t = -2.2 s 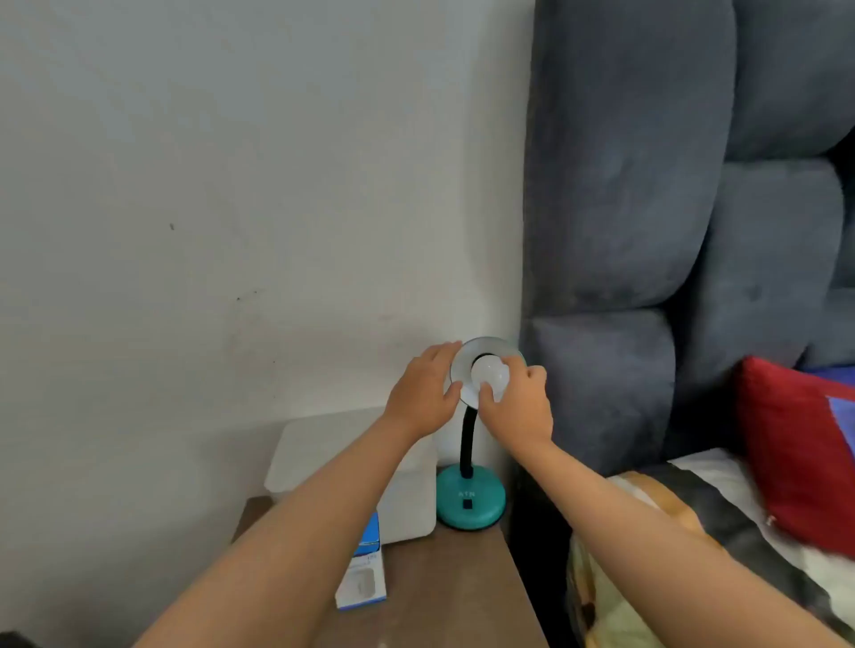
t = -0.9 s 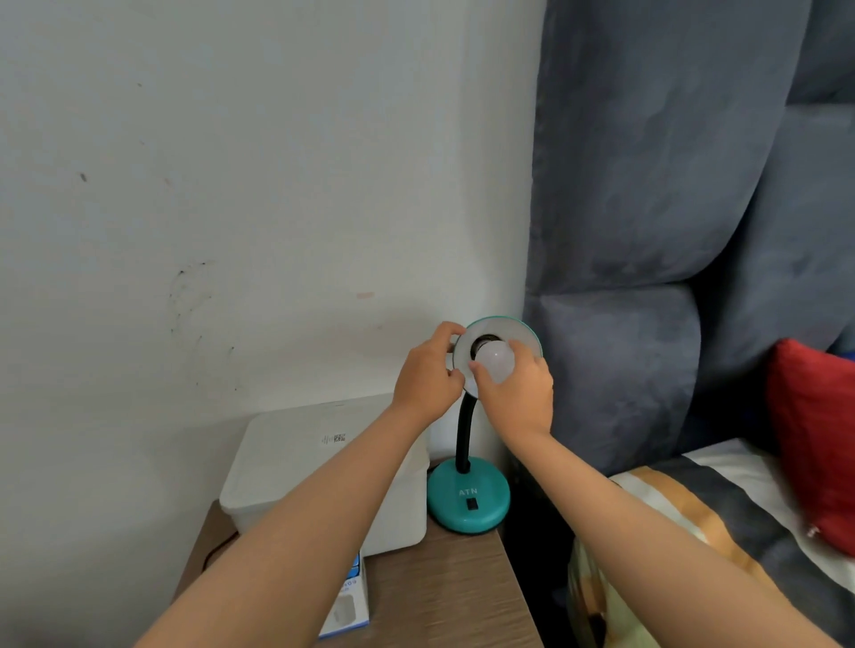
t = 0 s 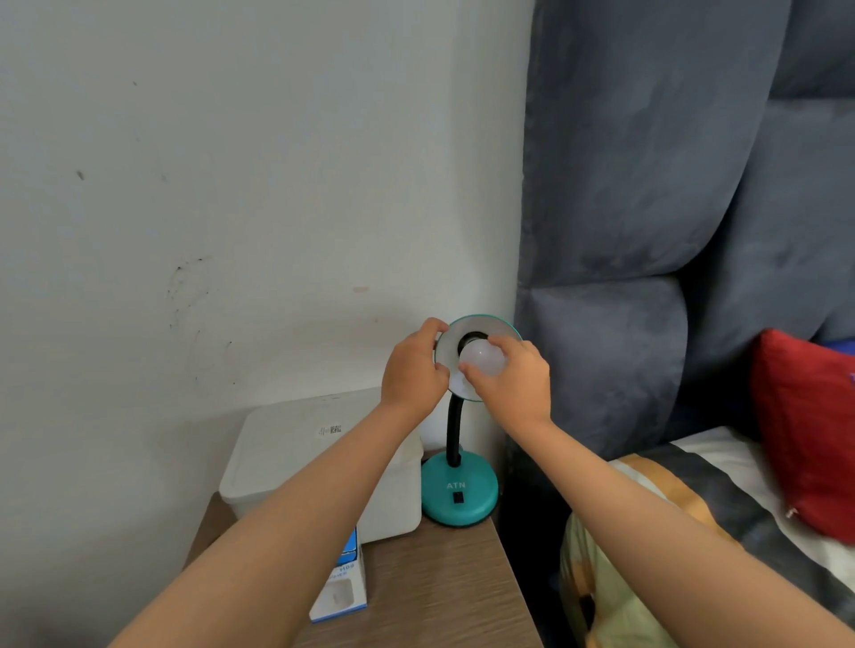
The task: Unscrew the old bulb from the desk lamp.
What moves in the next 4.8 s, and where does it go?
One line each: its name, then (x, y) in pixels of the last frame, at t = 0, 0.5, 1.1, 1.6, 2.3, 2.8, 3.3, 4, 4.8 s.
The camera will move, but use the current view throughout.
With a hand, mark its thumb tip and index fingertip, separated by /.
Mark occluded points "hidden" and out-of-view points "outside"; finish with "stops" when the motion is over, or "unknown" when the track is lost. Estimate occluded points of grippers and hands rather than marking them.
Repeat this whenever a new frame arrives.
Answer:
right hand: (463, 364)/(490, 338) (461, 369)/(477, 332) (465, 363)/(487, 333) (471, 364)/(485, 336) (467, 360)/(501, 343) (469, 355)/(505, 341) (466, 357)/(508, 340) (464, 359)/(496, 339) (469, 362)/(508, 339)

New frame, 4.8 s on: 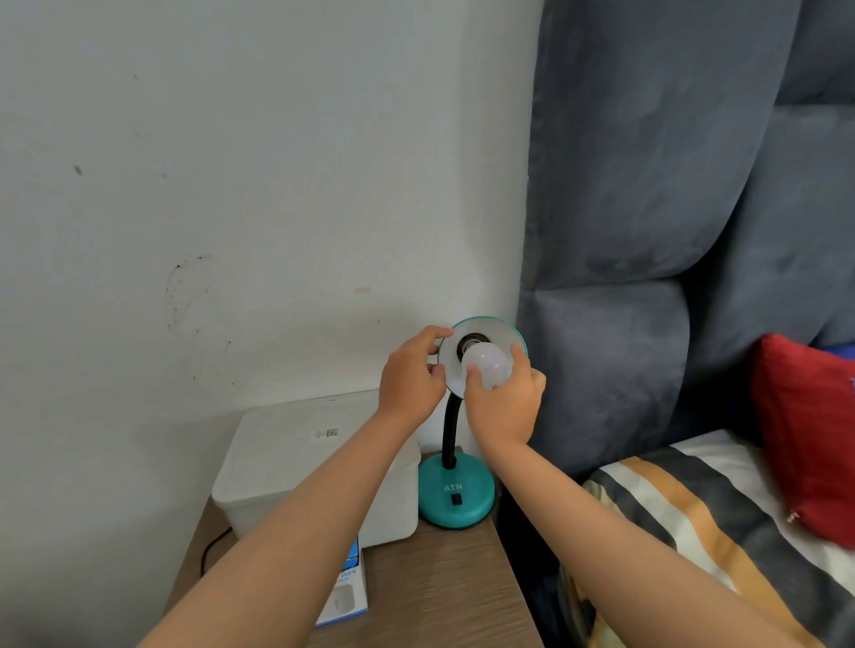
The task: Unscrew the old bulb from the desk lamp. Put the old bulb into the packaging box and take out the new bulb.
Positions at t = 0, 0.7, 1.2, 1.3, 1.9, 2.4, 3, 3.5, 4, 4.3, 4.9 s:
white light bulb: (486, 363) (482, 362) (482, 362) (485, 362) (483, 364) (477, 358) (479, 357) (491, 357) (434, 568) (369, 643) (346, 624)
blue and white bulb carton: (347, 588) (347, 588) (347, 588) (347, 588) (347, 588) (347, 588) (347, 588) (347, 588) (347, 588) (347, 588) (321, 582)
left hand: (437, 366)/(452, 332) (437, 367)/(454, 333) (437, 365)/(454, 332) (438, 365)/(454, 333) (437, 369)/(454, 335) (437, 367)/(454, 334) (439, 365)/(453, 334) (442, 365)/(450, 327) (348, 531)/(339, 502) (319, 551)/(290, 532) (323, 564)/(313, 543)
right hand: (474, 365)/(512, 342) (469, 368)/(504, 344) (469, 368)/(502, 345) (473, 373)/(501, 340) (476, 377)/(498, 341) (477, 374)/(505, 330) (471, 366)/(504, 334) (477, 369)/(509, 331) (441, 507)/(490, 489) (388, 584)/(426, 557) (369, 595)/(419, 561)

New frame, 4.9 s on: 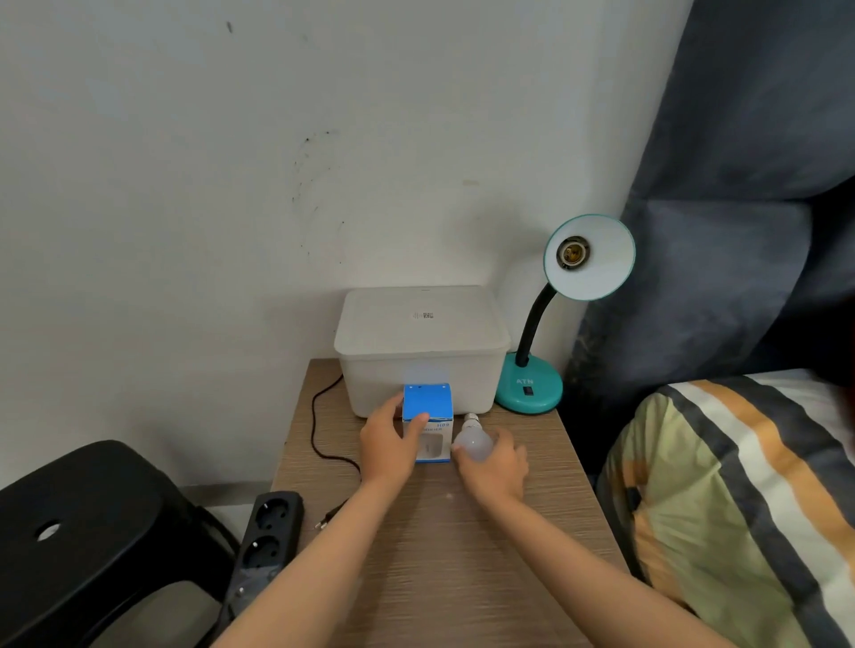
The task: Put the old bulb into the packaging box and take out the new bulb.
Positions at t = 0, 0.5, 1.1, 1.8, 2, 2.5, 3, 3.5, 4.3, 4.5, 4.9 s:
white light bulb: hidden hidden (424, 417) (423, 419) (424, 413) (477, 407) (460, 408) (475, 410) (500, 412) (548, 366) (634, 273)
blue and white bulb carton: (429, 422) (427, 422) (425, 435) (425, 442) (426, 442) (424, 437) (424, 437) (423, 434) (426, 435) (444, 444) (444, 444)
left hand: (425, 414)/(414, 398) (424, 420)/(410, 398) (429, 432)/(408, 378) (424, 441)/(409, 382) (424, 440)/(407, 382) (427, 437)/(403, 384) (426, 435)/(403, 398) (427, 437)/(410, 401) (426, 424)/(411, 395) (450, 386)/(433, 356) (542, 295)/(529, 259)
right hand: (457, 445)/(497, 429) (444, 431)/(446, 407) (446, 421)/(445, 370) (414, 428)/(426, 397) (413, 414)/(427, 389) (465, 356)/(466, 374) (434, 402)/(440, 391) (436, 414)/(441, 408) (483, 400)/(491, 373) (540, 342)/(549, 327) (608, 279)/(647, 247)

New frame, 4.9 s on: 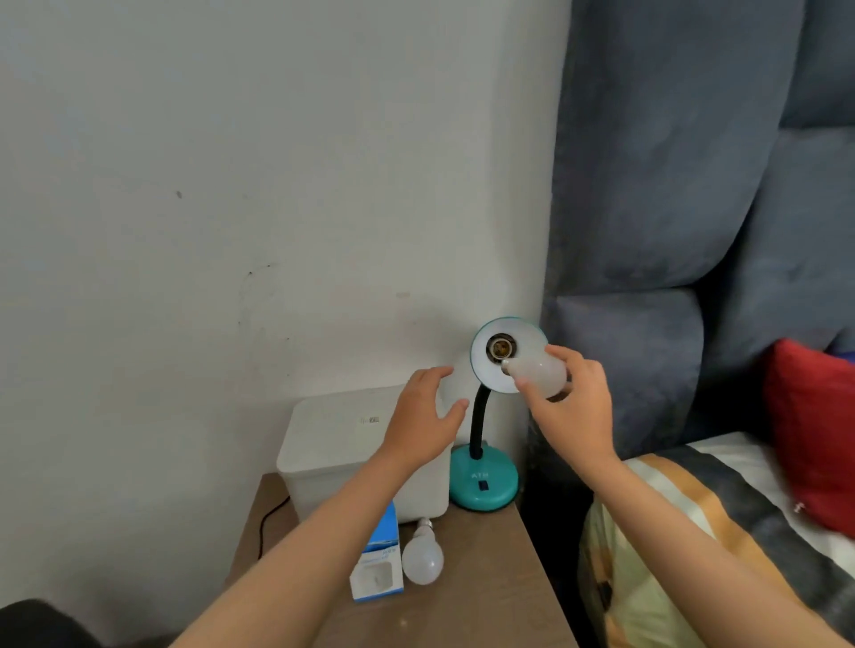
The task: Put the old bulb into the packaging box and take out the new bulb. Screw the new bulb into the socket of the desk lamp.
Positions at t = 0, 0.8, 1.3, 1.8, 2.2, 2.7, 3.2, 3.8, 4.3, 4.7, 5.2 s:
white light bulb: (537, 373) (504, 354) stops
left hand: (465, 397)/(451, 364) (478, 367)/(480, 332) (478, 370)/(482, 336) stops
right hand: (518, 379)/(547, 347) (503, 370)/(505, 333) (497, 365)/(526, 340) (501, 369)/(517, 344) (500, 362)/(517, 338) (496, 363)/(524, 343) (498, 372)/(509, 338) (500, 362)/(529, 349) (495, 371)/(522, 337) (494, 374)/(516, 335) (505, 372)/(511, 336)

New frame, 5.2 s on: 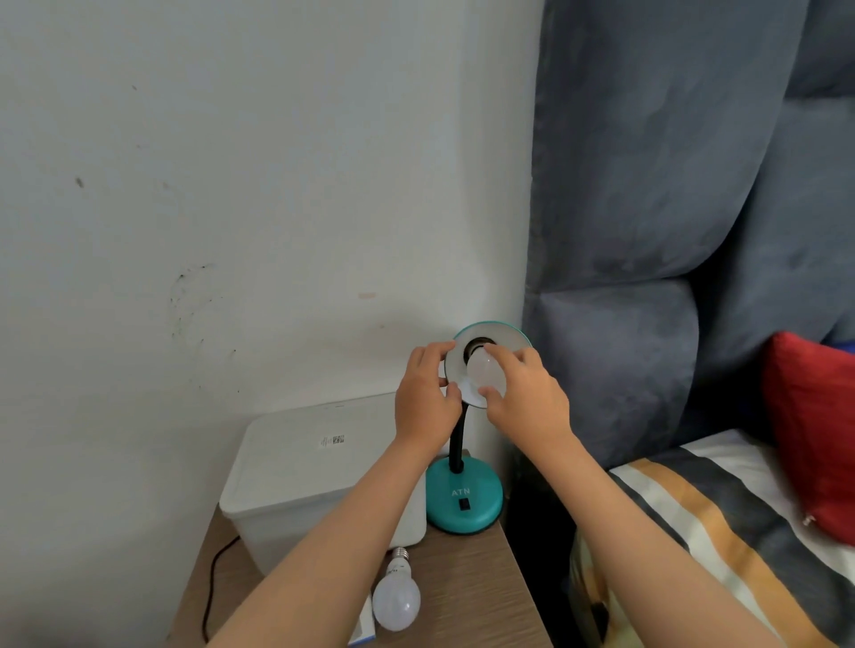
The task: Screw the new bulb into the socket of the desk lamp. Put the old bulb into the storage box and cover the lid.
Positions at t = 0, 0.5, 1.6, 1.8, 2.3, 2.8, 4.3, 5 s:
white light bulb: (395, 596) (395, 596) (395, 596) (395, 596) (395, 596) (395, 596) (395, 596) (419, 596)
white storage box lid: (327, 448) (327, 448) (330, 446) (331, 444) (326, 421) (334, 475) outside outside
left hand: (452, 383)/(457, 346) (450, 382)/(455, 344) (289, 490)/(250, 459) (287, 491)/(253, 455) (272, 477)/(238, 436) (243, 597)/(195, 516) outside/(258, 601) (268, 500)/(222, 484)
right hand: (484, 384)/(490, 341) (481, 383)/(487, 340) (353, 493)/(398, 420) (352, 491)/(397, 426) (343, 474)/(386, 403) (356, 574)/(411, 474) outside/(408, 601) (386, 631)/(413, 575)

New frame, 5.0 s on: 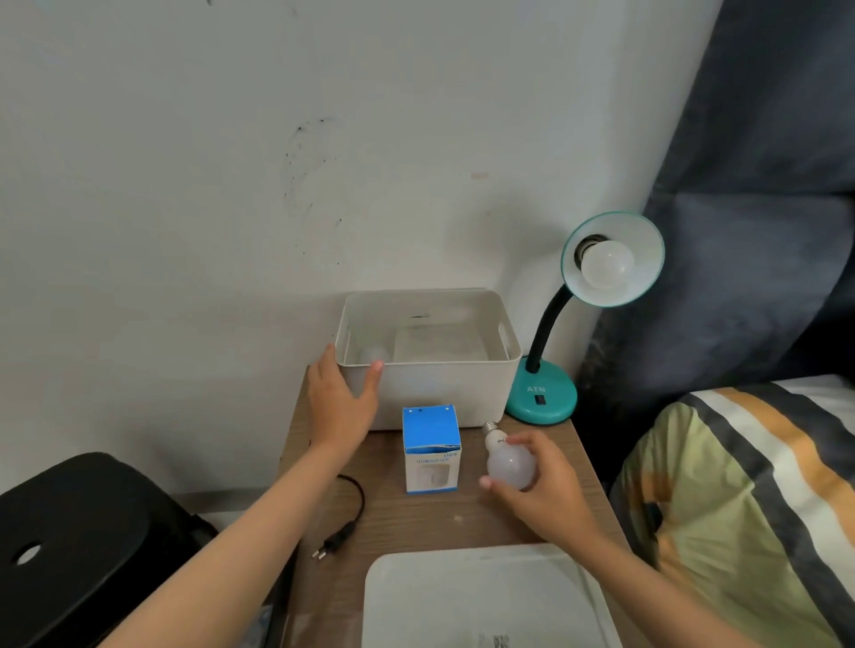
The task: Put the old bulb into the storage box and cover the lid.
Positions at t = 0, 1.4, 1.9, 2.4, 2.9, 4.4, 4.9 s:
white light bulb: (509, 461) (449, 315) (449, 336) (449, 336) (449, 336) hidden hidden
white storage box lid: (492, 615) (492, 615) (492, 615) (487, 612) (481, 534) (425, 324) (421, 328)
left hand: (379, 359)/(333, 341) (373, 365)/(324, 347) (440, 631)/(408, 578) outside (391, 623)/(361, 563) (368, 336)/(345, 324) (337, 375)/(314, 360)
right hand: (481, 481)/(506, 443) (450, 322)/(471, 287) (537, 625)/(553, 546) outside/(584, 636) (568, 605)/(591, 530) (471, 332)/(495, 314) (406, 399)/(407, 372)

